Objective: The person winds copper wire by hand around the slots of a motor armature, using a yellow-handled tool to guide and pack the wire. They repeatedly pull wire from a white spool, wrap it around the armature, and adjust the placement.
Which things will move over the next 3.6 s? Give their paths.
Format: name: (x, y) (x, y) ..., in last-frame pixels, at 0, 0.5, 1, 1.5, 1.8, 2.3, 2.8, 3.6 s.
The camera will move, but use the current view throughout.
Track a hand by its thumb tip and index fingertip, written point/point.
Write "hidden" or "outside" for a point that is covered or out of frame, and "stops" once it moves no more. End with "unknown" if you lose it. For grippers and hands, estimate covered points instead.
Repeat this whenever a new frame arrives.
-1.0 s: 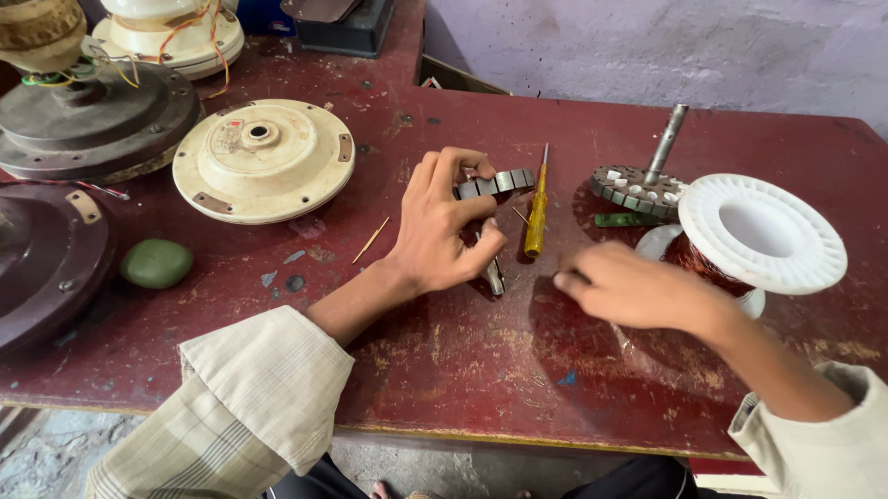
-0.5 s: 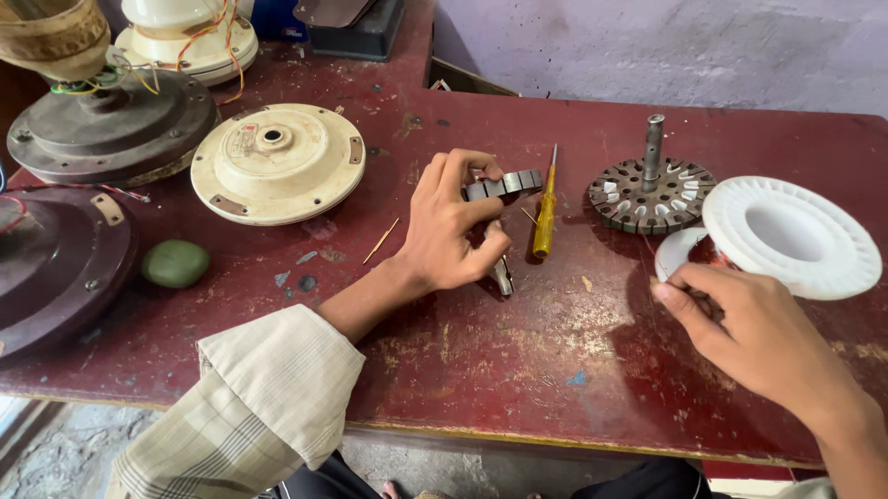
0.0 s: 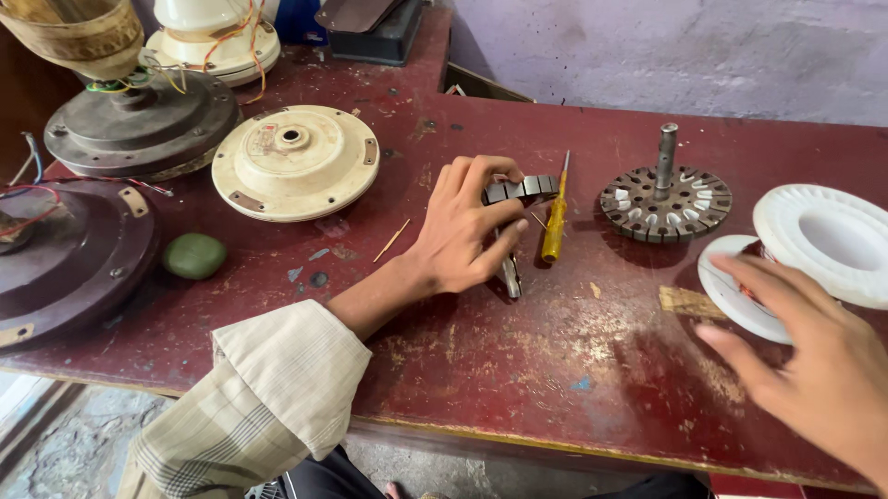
thin copper wire strand: (552, 251) (544, 233) (595, 283) (661, 299) (622, 278) (529, 229) (546, 214) hidden
left hand: (520, 231)/(516, 220) (523, 231)/(519, 217) (515, 236)/(509, 220) (510, 243)/(501, 230) (512, 235)/(510, 216) (492, 237)/(520, 173) (519, 220)/(514, 179) (514, 221)/(513, 177)
right hand: (710, 330)/(722, 265) (558, 263)/(570, 229) (647, 309)/(631, 306) (810, 353)/(789, 341) (791, 333)/(773, 308) (526, 249)/(580, 255) (572, 204)/(573, 223) (519, 248)/(491, 252)

